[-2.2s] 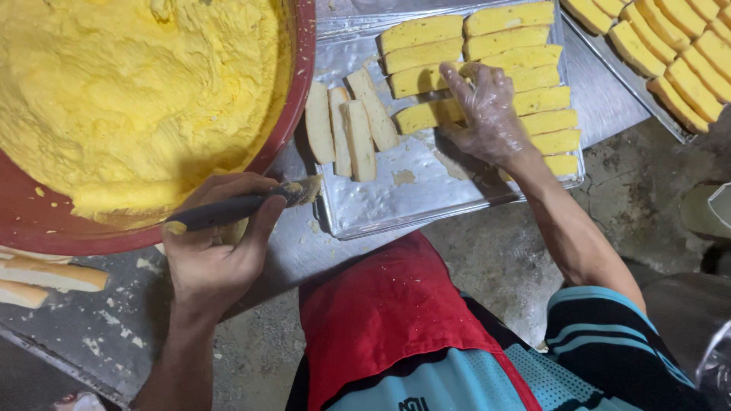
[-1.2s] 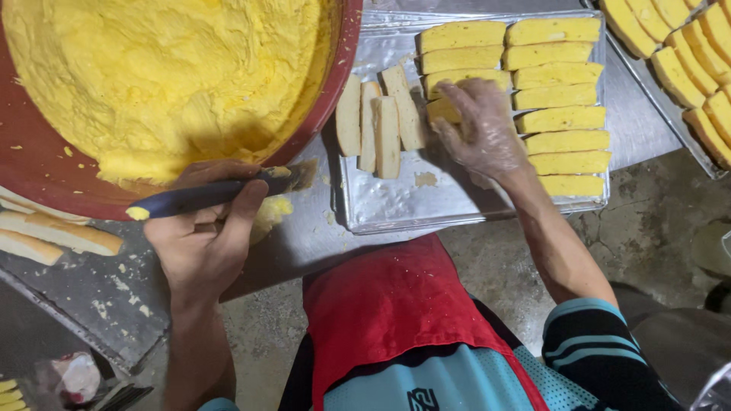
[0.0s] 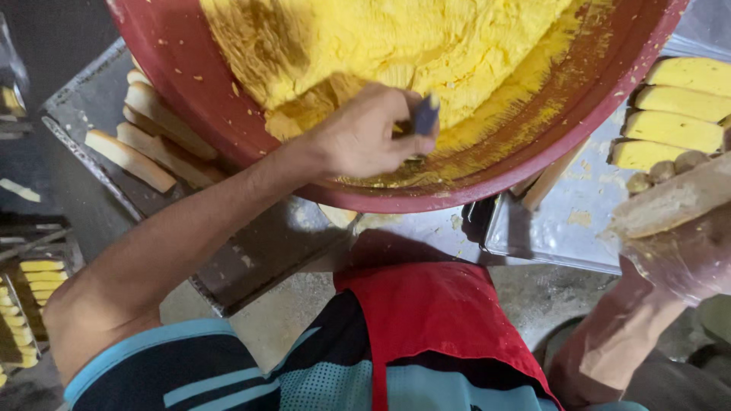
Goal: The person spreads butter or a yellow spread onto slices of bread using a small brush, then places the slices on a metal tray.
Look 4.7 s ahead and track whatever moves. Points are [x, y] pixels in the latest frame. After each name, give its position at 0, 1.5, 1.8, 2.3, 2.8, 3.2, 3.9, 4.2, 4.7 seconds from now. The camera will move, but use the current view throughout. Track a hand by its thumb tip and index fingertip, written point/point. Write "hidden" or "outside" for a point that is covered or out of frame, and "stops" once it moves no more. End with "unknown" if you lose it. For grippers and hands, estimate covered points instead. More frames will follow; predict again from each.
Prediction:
blue-handled brush: [420, 128] [645, 3] [597, 4] [537, 264] [415, 107] [397, 91] [560, 224] [598, 81] [566, 7]
bread slice: [676, 199] [550, 153] [551, 151] [580, 130] [684, 181] [687, 175] [626, 107] [593, 140] [547, 170]
left hand: [431, 145]/[425, 144] [660, 11]/outside [615, 48]/[625, 25] [555, 259]/[579, 239] [424, 129]/[414, 123] [411, 102]/[410, 103] [573, 246]/[613, 216] [612, 131]/[626, 112] [564, 24]/[565, 16]
right hand: [724, 210]/[714, 163] [600, 129]/[552, 112] [595, 138]/[555, 113] [639, 111]/[610, 77] [726, 179]/[698, 141] outside/[702, 138] [691, 99]/[654, 65] [663, 120]/[620, 86] [593, 148]/[551, 114]

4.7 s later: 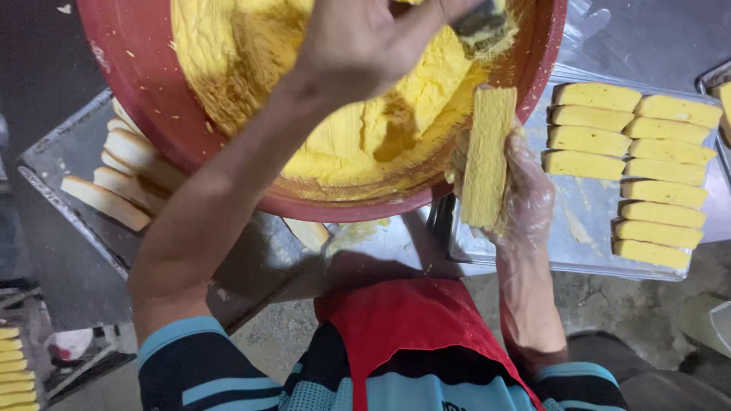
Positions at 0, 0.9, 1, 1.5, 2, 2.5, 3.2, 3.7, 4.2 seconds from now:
blue-handled brush: [459, 9] [345, 94] [355, 97] [383, 79] [529, 192] [531, 245] [555, 127] [495, 246] [476, 259]
bread slice: [488, 156] [602, 149] [602, 142] [584, 151] [534, 140] [541, 142] [522, 154] [538, 131] [539, 127]
left hand: [460, 25]/[460, 18] [350, 83]/[357, 78] [360, 83]/[367, 76] [387, 69]/[406, 64] [557, 203]/[586, 190] [532, 231]/[558, 230] [567, 146]/[596, 133] [504, 248]/[526, 232] [503, 256]/[512, 227]
right hand: [522, 132]/[483, 105] [645, 155]/[620, 120] [638, 150]/[621, 115] [628, 156]/[562, 128] [572, 132]/[536, 112] [583, 135]/[543, 117] [561, 140]/[525, 123] [594, 113]/[546, 95] [598, 114]/[553, 90]

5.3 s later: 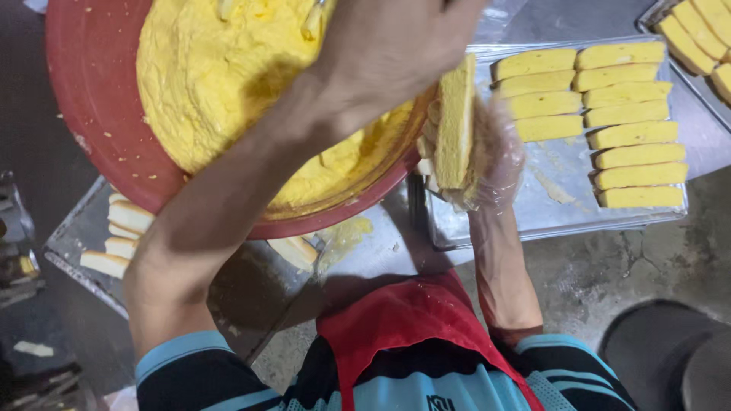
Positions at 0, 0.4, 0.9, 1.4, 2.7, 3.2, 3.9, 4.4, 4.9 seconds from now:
blue-handled brush: [406, 102] [403, 44] [454, 82] [380, 151] [345, 160] [348, 166] [335, 173] [325, 180] [314, 176]
bread slice: [456, 120] [465, 132] [494, 134] [569, 155] [547, 157] [550, 151] [570, 145] [566, 145] [557, 146]
left hand: [487, 0]/[457, 24] [431, 68]/[429, 51] [489, 119]/[496, 99] [411, 160]/[409, 143] [369, 164]/[365, 146] [372, 168]/[371, 151] [363, 173]/[360, 158] [354, 180]/[349, 161] [345, 177]/[336, 164]
right hand: [502, 113]/[454, 88] [485, 112]/[460, 85] [522, 115]/[502, 84] [636, 175]/[616, 155] [554, 172]/[570, 143] [529, 161]/[568, 141] [500, 127]/[554, 99] [506, 106]/[561, 78] [505, 160]/[553, 145]

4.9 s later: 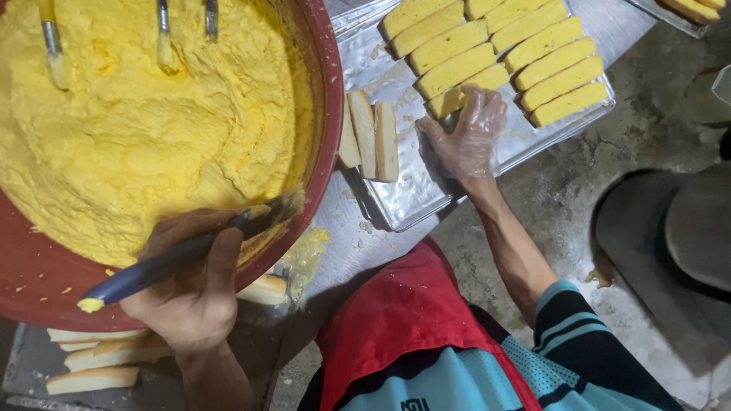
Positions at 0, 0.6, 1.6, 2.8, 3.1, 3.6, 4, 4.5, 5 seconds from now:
blue-handled brush: [196, 248] [130, 283] [184, 230] [169, 199] [53, 121] [222, 237] [198, 255] [192, 214] [131, 244]
bread slice: [386, 142] [385, 139] [449, 122] [192, 204] [178, 211] [215, 184] [206, 164] [374, 147] [218, 168]
left hand: [234, 232]/[217, 224] [168, 258]/[153, 248] [206, 241]/[193, 234] [179, 181]/[166, 162] [117, 146]/[105, 136] [214, 200]/[195, 184] [229, 246]/[217, 234] [210, 227]/[203, 224] [172, 262]/[170, 240]
right hand: [425, 124]/[463, 92] [395, 138]/[418, 106] [509, 79]/[481, 75] [293, 111]/[260, 99] [290, 118]/[258, 101] [297, 107]/[268, 99] [308, 83]/[277, 61] [458, 38]/[407, 47] [356, 74]/[301, 85]

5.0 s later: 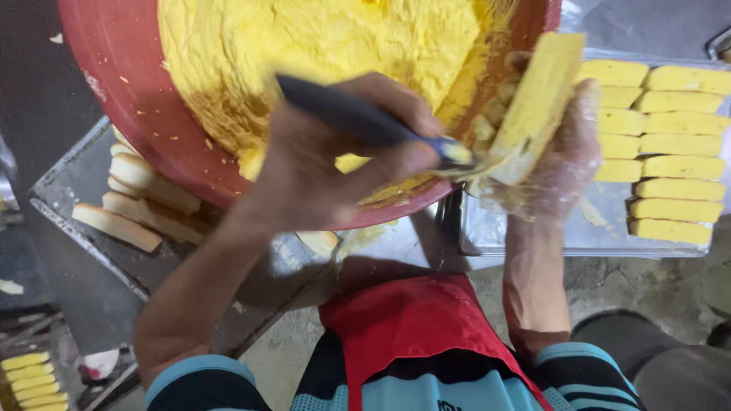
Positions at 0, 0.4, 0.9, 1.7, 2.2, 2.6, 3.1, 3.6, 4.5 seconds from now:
blue-handled brush: [383, 126] [458, 65] [465, 251] [381, 34] [351, 134] [323, 80] [451, 50] [463, 0] [386, 57]
bread slice: [535, 108] [497, 98] [520, 94] [512, 116] [579, 127] [524, 128] [482, 129] [482, 108] [519, 143]
left hand: [411, 161]/[410, 142] [490, 124]/[487, 112] [484, 223]/[512, 200] [348, 18]/[319, 27] [358, 153]/[343, 159] [351, 91]/[357, 75] [478, 129]/[478, 110] [486, 58]/[489, 46] [366, 73]/[355, 74]
right hand: [601, 98]/[531, 77] [559, 80]/[516, 64] [578, 72]/[526, 49] [581, 91]/[501, 90] [621, 129]/[578, 107] [571, 120]/[532, 99] [527, 113]/[490, 83] [527, 90]/[476, 77] [574, 117]/[502, 101]

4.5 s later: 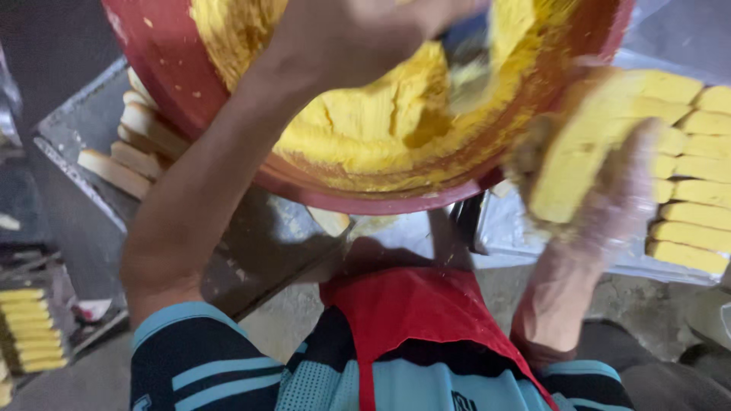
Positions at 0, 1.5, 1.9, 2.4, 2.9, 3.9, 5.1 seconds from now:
blue-handled brush: [463, 29] [543, 226] [541, 203] [489, 228] [455, 178] [438, 180] [394, 156]
bread slice: [585, 146] [577, 135] [588, 131] [660, 183] [639, 217] [633, 211] [647, 213]
bread slice: hidden hidden hidden hidden [617, 170] [617, 170] [576, 154]
left hand: [439, 43]/[424, 43] [583, 201]/[610, 188] [588, 191]/[609, 183] [518, 236]/[537, 219] [483, 189]/[496, 168] [464, 188]/[470, 167] [431, 156]/[428, 130]
right hand: [656, 127]/[575, 98] [628, 119]/[607, 73] [640, 122]/[611, 81] [715, 197]/[682, 164] [626, 219]/[641, 188] [603, 216]/[635, 183] [522, 154]/[569, 122]

